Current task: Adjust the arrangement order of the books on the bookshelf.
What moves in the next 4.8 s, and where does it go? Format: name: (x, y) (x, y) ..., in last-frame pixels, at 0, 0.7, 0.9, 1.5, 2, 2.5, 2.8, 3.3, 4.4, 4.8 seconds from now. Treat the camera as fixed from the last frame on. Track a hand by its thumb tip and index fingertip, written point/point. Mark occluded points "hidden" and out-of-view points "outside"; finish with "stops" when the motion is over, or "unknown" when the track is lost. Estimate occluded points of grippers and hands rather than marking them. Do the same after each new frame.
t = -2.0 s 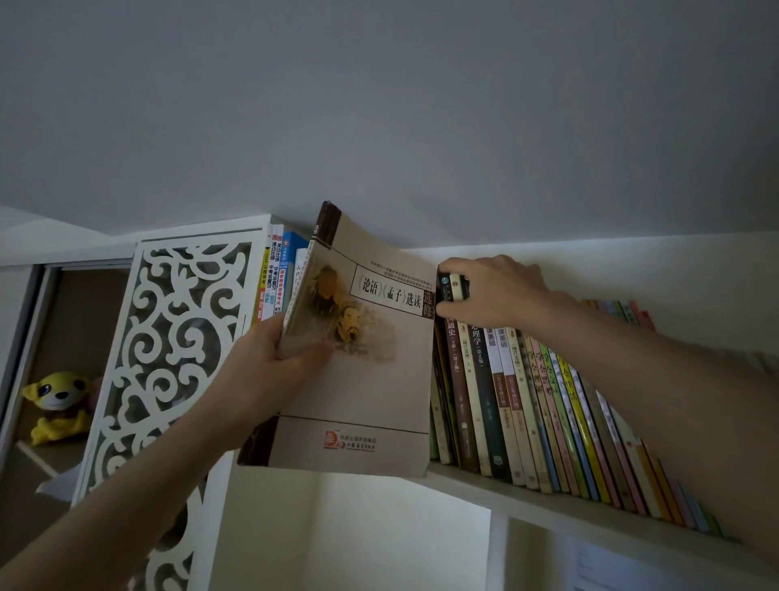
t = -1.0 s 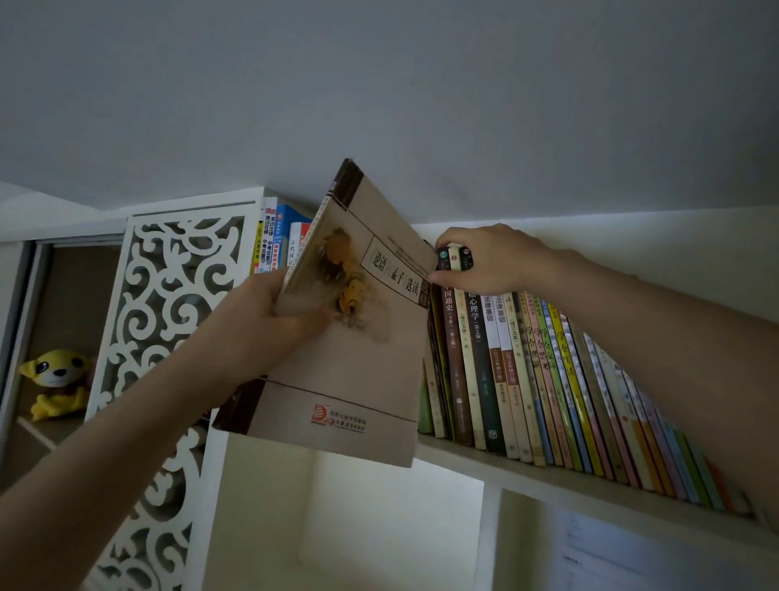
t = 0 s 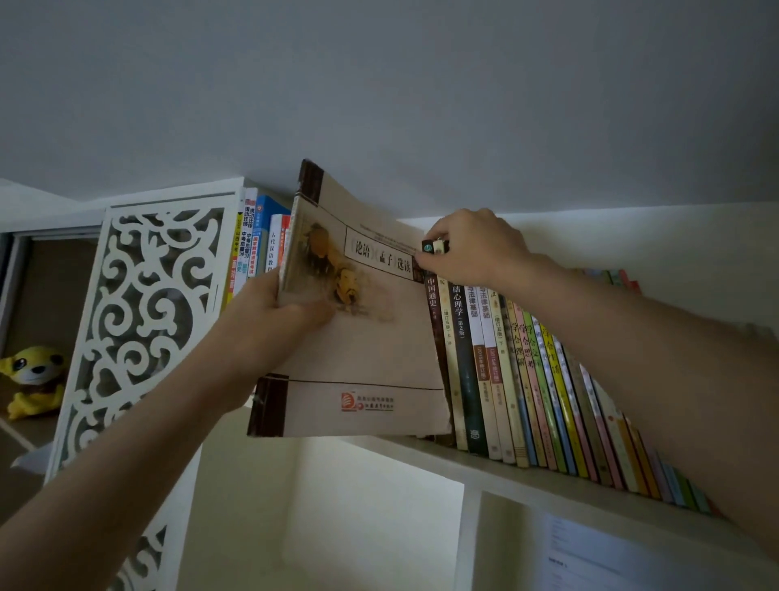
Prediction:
beige Analects and Mencius book with brown spine: (353, 319) (377, 322) (397, 324) (414, 332) (420, 333) (410, 335) (418, 330) (420, 335) (418, 341) (418, 341)
left hand: (335, 298)/(333, 291) (391, 331)/(374, 292) (411, 340)/(392, 297) (427, 365)/(417, 350) (432, 365)/(429, 337) (420, 338)/(411, 345) (435, 337)/(424, 340) (442, 384)/(438, 367) (432, 399)/(416, 305) (395, 372)/(368, 272)
right hand: (413, 254)/(423, 242) (419, 286)/(421, 239) (421, 285)/(419, 239) (424, 290)/(416, 243) (429, 291)/(416, 245) (413, 291)/(414, 245) (416, 291)/(417, 244) (418, 291)/(405, 219) (392, 296)/(405, 239) (369, 276)/(374, 227)

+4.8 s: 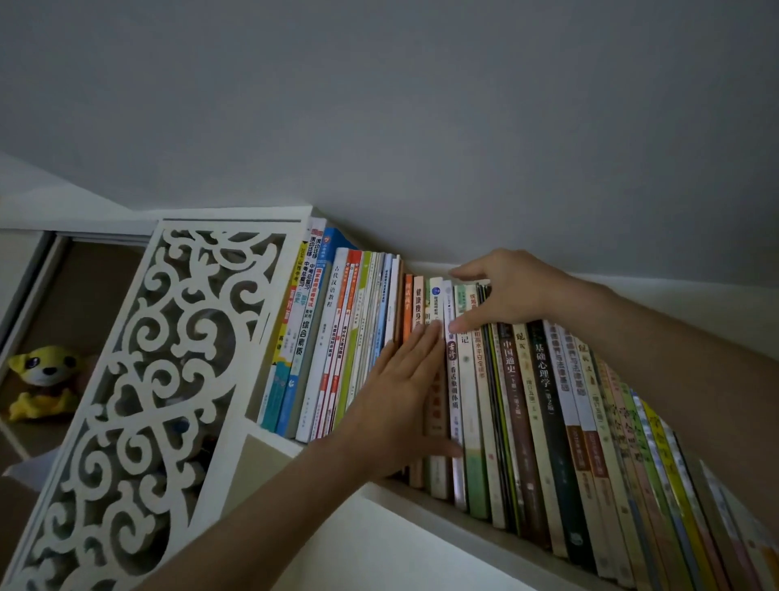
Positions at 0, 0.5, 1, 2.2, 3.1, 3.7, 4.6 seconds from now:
white book with yellow lamp and reading girl cover: (392, 305) (392, 305) (392, 305) (392, 305) (392, 305) (382, 363) (372, 353)
left hand: (471, 442)/(449, 324) (463, 430)/(441, 317) (468, 428)/(437, 307) (426, 460)/(410, 351) (381, 315)/(382, 281) (399, 276)/(398, 247) (373, 313)/(361, 298)
right hand: (448, 327)/(450, 273) (449, 320)/(447, 286) (464, 333)/(457, 298) (426, 325)/(425, 284) (388, 296)/(392, 257) (394, 295)/(399, 254) (396, 298)/(407, 265)

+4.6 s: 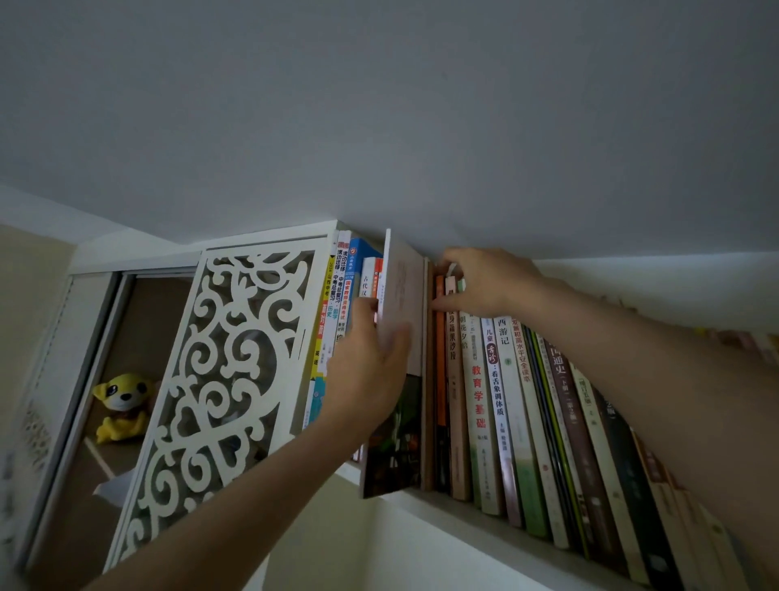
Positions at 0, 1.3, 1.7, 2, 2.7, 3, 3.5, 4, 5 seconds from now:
white book with yellow lamp and reading girl cover: (402, 363) (398, 359) (411, 356) (403, 355) (336, 356) (329, 321) outside hidden hidden
dark-covered magazine: hidden hidden hidden hidden (319, 237) (256, 242) (530, 286) outside outside
left hand: (403, 321)/(389, 306) (411, 356)/(378, 298) (443, 377)/(417, 296) (435, 376)/(414, 299) (318, 353)/(311, 303) (310, 333)/(290, 279) (655, 325)/(663, 304) unknown
right hand: (427, 302)/(436, 267) (429, 301)/(438, 269) (438, 297)/(435, 271) (437, 298)/(437, 273) (429, 302)/(438, 269) (465, 179)/(437, 236) outside unknown

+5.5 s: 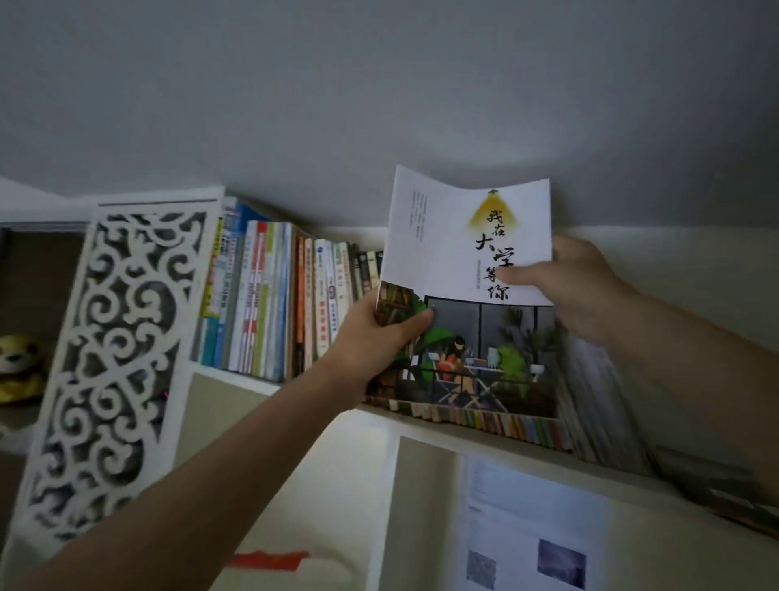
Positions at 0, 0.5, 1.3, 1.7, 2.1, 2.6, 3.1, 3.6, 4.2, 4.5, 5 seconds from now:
white book with yellow lamp and reading girl cover: (469, 299) (251, 284) (272, 320) (268, 315) (272, 314) (286, 317) (285, 313) (297, 306) (300, 310) (330, 299) (357, 316)
left hand: (432, 313)/(424, 303) (231, 298)/(220, 286) (244, 333)/(239, 326) (236, 328)/(231, 320) (241, 330)/(236, 321) (258, 328)/(252, 320) (260, 326)/(253, 312) (266, 323)/(259, 311) (283, 317)/(267, 302) (321, 306)/(306, 289) (364, 335)/(358, 314)
right hand: (493, 279)/(499, 255) (349, 276)/(366, 247) (349, 272)/(347, 236) (345, 274)/(361, 246) (357, 274)/(357, 252) (353, 250)/(362, 259) (346, 257)/(364, 251) (350, 246)/(367, 249) (352, 264)/(377, 249) (364, 254)/(377, 247) (364, 260)/(369, 247)

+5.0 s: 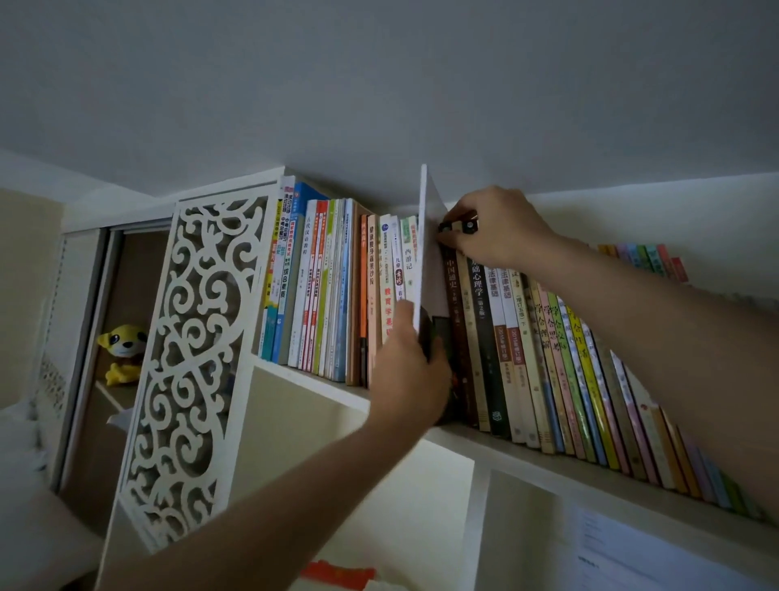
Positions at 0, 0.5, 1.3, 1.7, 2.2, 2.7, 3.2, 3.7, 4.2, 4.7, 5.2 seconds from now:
white book with yellow lamp and reading girl cover: (430, 305) (431, 311) (440, 318) (441, 318) (426, 310) (403, 298) (247, 293) (262, 286) (272, 279) (280, 286) (258, 281)
left hand: (439, 329)/(431, 302) (445, 336)/(436, 327) (457, 348)/(426, 321) (456, 347)/(438, 321) (432, 290)/(432, 306) (388, 294)/(383, 271) (219, 285)/(198, 260) (223, 282)/(208, 255) (243, 274)/(226, 241) (254, 276)/(236, 240) (234, 272)/(215, 237)
right hand: (438, 234)/(443, 218) (438, 234)/(425, 198) (412, 265)/(434, 229) (416, 259)/(436, 207) (434, 233)/(435, 225) (431, 233)/(441, 230) (370, 228)/(403, 211) (359, 245)/(367, 213) (373, 238)/(365, 208) (357, 233)/(372, 221) (365, 238)/(370, 212)

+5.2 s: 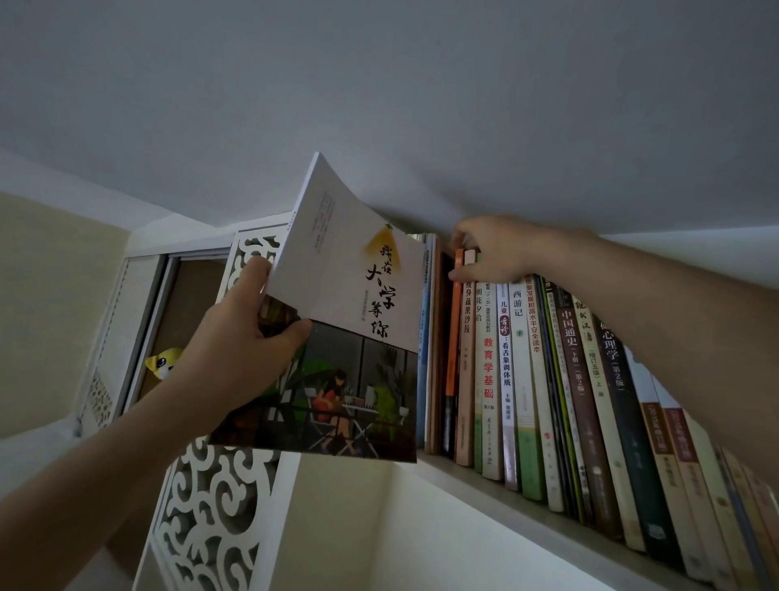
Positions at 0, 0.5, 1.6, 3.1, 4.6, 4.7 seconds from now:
white book with yellow lamp and reading girl cover: (338, 327) (349, 331) (422, 321) (420, 311) (510, 359) hidden
left hand: (313, 317)/(295, 276) (317, 321)/(300, 279) (410, 306)/(401, 270) (440, 351)/(435, 292) outside outside
right hand: (448, 278)/(451, 248) (446, 278)/(451, 246) (445, 266)/(461, 257) (454, 285)/(453, 265) outside outside

